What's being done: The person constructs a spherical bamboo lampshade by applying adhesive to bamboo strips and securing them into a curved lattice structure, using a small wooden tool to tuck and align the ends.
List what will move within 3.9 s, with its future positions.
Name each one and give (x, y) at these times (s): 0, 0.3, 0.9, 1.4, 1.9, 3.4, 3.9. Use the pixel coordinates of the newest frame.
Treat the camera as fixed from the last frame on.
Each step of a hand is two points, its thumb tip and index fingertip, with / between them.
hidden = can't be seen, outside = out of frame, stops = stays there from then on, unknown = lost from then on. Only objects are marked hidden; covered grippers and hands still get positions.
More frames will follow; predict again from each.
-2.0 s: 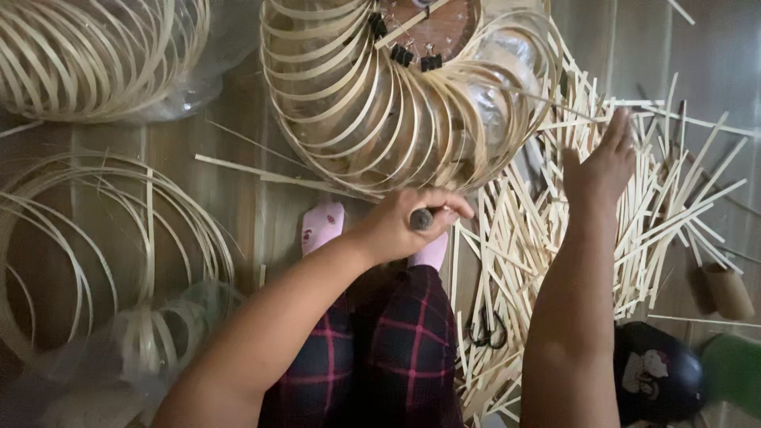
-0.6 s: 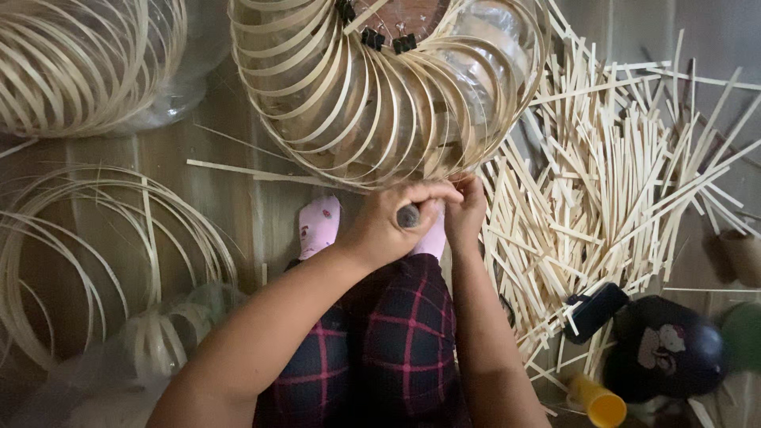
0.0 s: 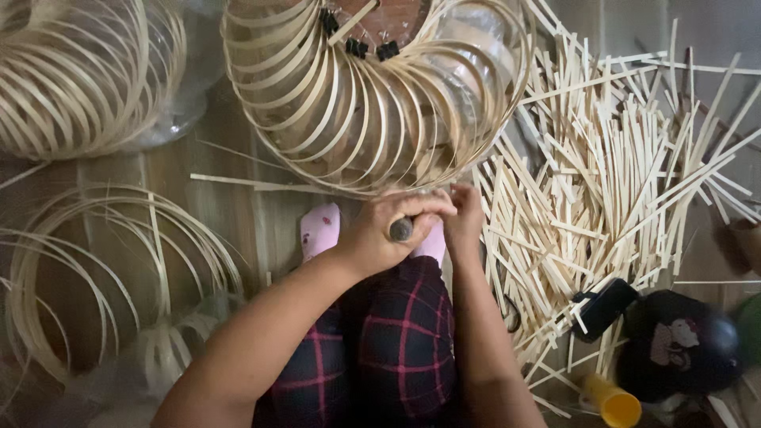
bamboo lattice lampshade on mold: (378, 65) (367, 53) (370, 48) (376, 63) (370, 83) (370, 75) (365, 78)
wooden-handled knife tool: (401, 229) (427, 249) (533, 77) (505, 97) (507, 209) hidden (490, 278)
flat bamboo strip: (457, 128) (438, 126) hidden hidden hidden hidden hidden
flat bamboo strip: hidden hidden hidden hidden hidden (524, 196) (578, 193)
left hand: (435, 216)/(447, 206) (446, 256)/(463, 208) (388, 220)/(388, 160) (369, 200)/(360, 149) (325, 169)/(297, 135) (319, 182)/(292, 150) (319, 181)/(291, 148)
right hand: (438, 198)/(454, 186) (416, 223)/(420, 207) (511, 108)/(518, 95) (488, 124)/(491, 124) (488, 210)/(493, 213) (533, 226)/(535, 234) (587, 228)/(603, 230)

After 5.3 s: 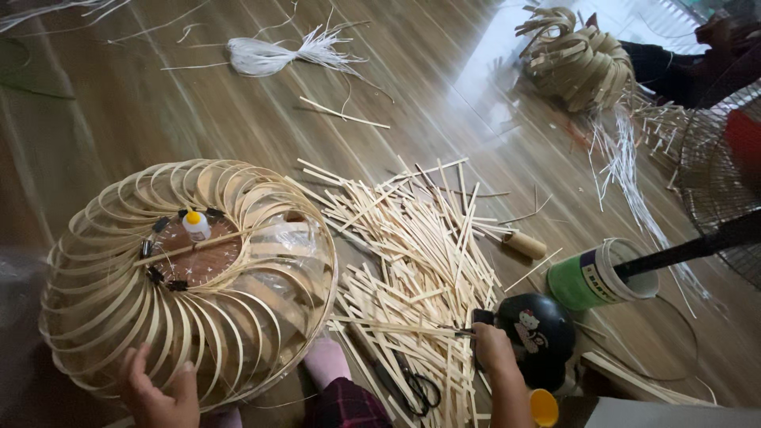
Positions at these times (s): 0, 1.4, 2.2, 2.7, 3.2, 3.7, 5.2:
bamboo lattice lampshade on mold: (188, 283) (189, 270) (189, 270) (189, 270) (189, 270) (189, 270) (175, 261)
flat bamboo strip: (404, 328) (397, 320) (355, 308) (326, 318) (322, 325) (339, 318) (298, 257)
flat bamboo strip: hidden hidden hidden hidden (334, 322) (351, 310) hidden
left hand: (188, 367)/(144, 349) (334, 280)/(342, 277) (281, 280)/(287, 270) (267, 292)/(275, 275) (267, 287)/(271, 276) (265, 281)/(272, 269) (254, 304)/(231, 276)
right hand: (477, 331)/(474, 334) (477, 333)/(472, 320) (473, 332)/(471, 318) (407, 362)/(395, 359) (403, 360)/(392, 368) (404, 358)/(408, 374) (295, 256)/(280, 254)

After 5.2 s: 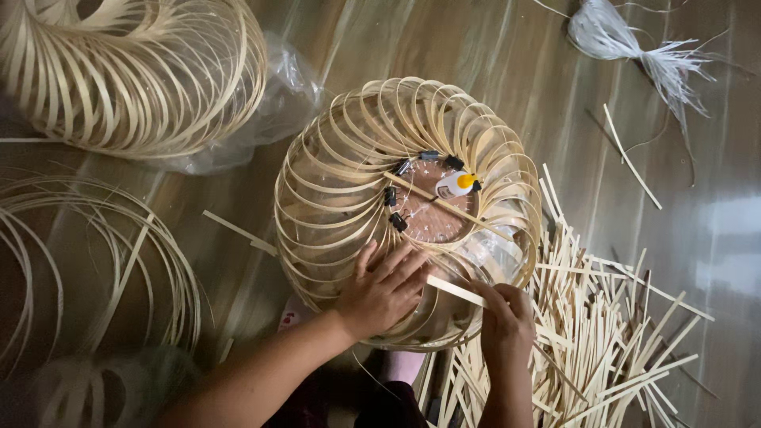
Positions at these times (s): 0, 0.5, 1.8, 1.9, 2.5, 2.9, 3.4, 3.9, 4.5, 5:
glue bottle with yellow nozzle: (455, 184) (455, 184) (455, 184) (455, 184) (455, 184) (455, 184) (455, 184) (455, 184) (456, 181) (475, 286)
flat bamboo strip: (493, 308) (481, 298) (476, 284) (478, 278) (490, 301) (493, 299) (502, 293) (498, 297) (508, 323) (507, 321)
flat bamboo strip: hidden hidden hidden hidden (506, 295) (509, 293) (514, 298) (509, 298) (514, 311) (512, 315)
left hand: (421, 301)/(432, 267) (420, 297)/(432, 266) (419, 288)/(431, 256) (418, 292)/(431, 259) (417, 295)/(432, 256) stops
right hand: (486, 297)/(477, 284) (470, 292)/(462, 275) (453, 284)/(459, 260) (467, 286)/(471, 266) (492, 278)/(486, 267) (487, 274)/(482, 264) (472, 270)/(466, 258) (466, 269)/(464, 256) (443, 194)/(473, 175) (467, 296)/(486, 274)

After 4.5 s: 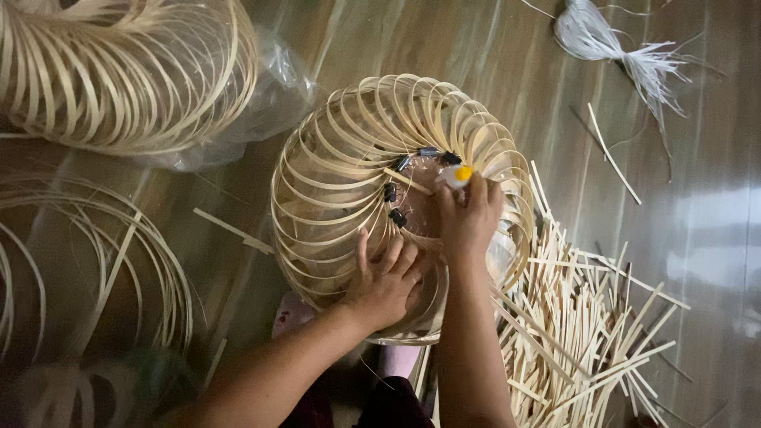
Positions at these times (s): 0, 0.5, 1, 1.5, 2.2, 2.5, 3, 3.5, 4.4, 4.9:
glue bottle with yellow nozzle: (455, 177) (473, 280) (456, 281) (459, 279) (468, 280) (468, 280) (475, 278) (499, 236) (449, 168) (449, 168)
black binder clip: (470, 177) (470, 177) (470, 177) (470, 177) (470, 177) (470, 177) (470, 177) (470, 177) (470, 172) (430, 225)
right hand: (442, 190)/(472, 172) (465, 290)/(483, 269) (444, 284)/(467, 268) (446, 279)/(470, 267) (458, 278)/(475, 270) (461, 279)/(477, 271) (467, 278)/(482, 272) (473, 238)/(484, 223) (471, 180)/(483, 174) (450, 220)/(446, 210)

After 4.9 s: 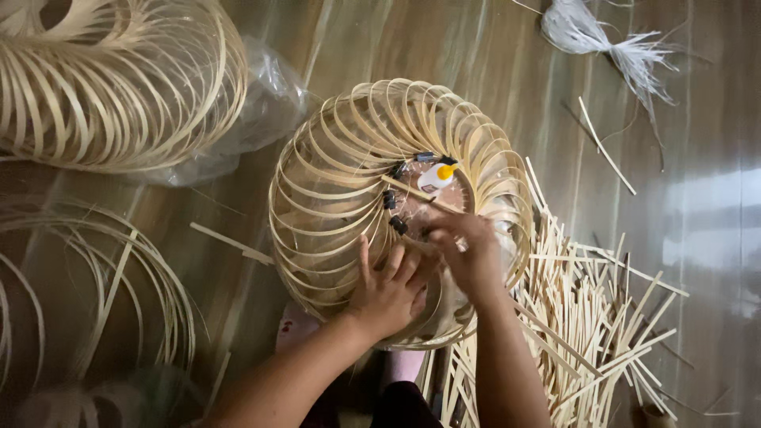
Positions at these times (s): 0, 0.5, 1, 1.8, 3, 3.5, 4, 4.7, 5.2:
bamboo lattice lampshade on mold: (401, 212) (402, 211) (417, 213) (470, 222) (452, 232) (473, 246) (475, 247) (455, 223) (452, 222)
wooden-handled knife tool: hidden hidden hidden (458, 368) (441, 365) (416, 340) (417, 342) (421, 335) (417, 335)
black binder clip: (426, 234) (421, 240) (481, 237) stops
flat bamboo strip: (505, 313) (507, 311) (503, 316) (557, 312) (557, 312) (557, 312) (478, 287) stops
flat bamboo strip: (517, 306) (516, 305) (537, 319) (585, 310) stops
left hand: (422, 292)/(435, 253) (424, 291)/(434, 257) (424, 291)/(440, 259) (443, 284)/(470, 251) (395, 283)/(415, 264) (452, 353)/(465, 352) (452, 343)/(467, 340) (452, 329)/(463, 324) (449, 330)/(463, 324)
right hand: (446, 228)/(442, 218) (430, 243)/(428, 233) (545, 377)/(551, 363) (445, 380)/(457, 383) (411, 350)/(423, 339) (443, 336)/(443, 304) (443, 348)/(442, 338) (410, 320)/(416, 319) (405, 317)/(406, 311)

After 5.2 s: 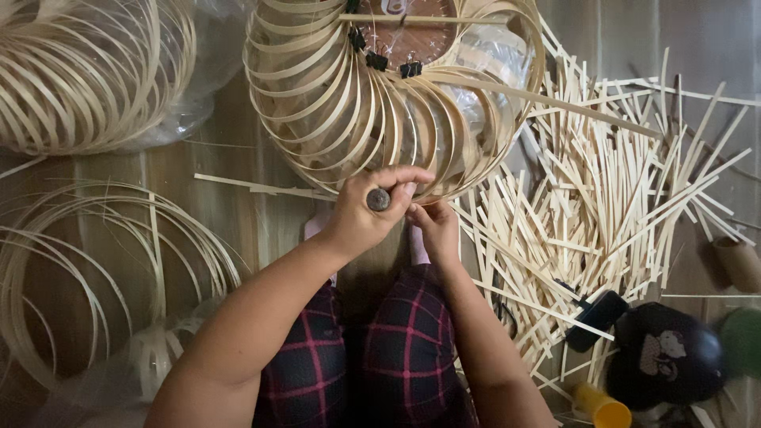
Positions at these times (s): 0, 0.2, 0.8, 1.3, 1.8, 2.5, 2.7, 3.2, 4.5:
bamboo lattice lampshade on mold: (394, 71) (393, 71) (396, 71) (393, 71) (393, 81) (396, 73) (405, 72) (419, 72) (410, 82)
wooden-handled knife tool: (378, 200) (378, 199) (428, 227) (501, 239) (486, 240) (390, 209) (390, 215) (391, 212) (400, 210)
flat bamboo strip: (545, 100) (545, 100) (545, 100) (545, 100) (545, 100) (545, 100) (522, 108) (486, 139) (497, 145)
left hand: (410, 184)/(426, 174) (410, 184)/(424, 175) (462, 245)/(485, 208) (404, 194)/(410, 155) (406, 194)/(413, 165) (425, 194)/(442, 191) (422, 203)/(437, 200) (425, 198)/(441, 195) (432, 193)/(447, 187)
right hand: (413, 205)/(414, 200) (414, 208)/(414, 206) (409, 227)/(414, 207) (480, 223)/(476, 218) (455, 224)/(458, 217) (501, 150)/(524, 123) (541, 143)/(563, 119) (444, 201)/(449, 201) (443, 197)/(445, 198)

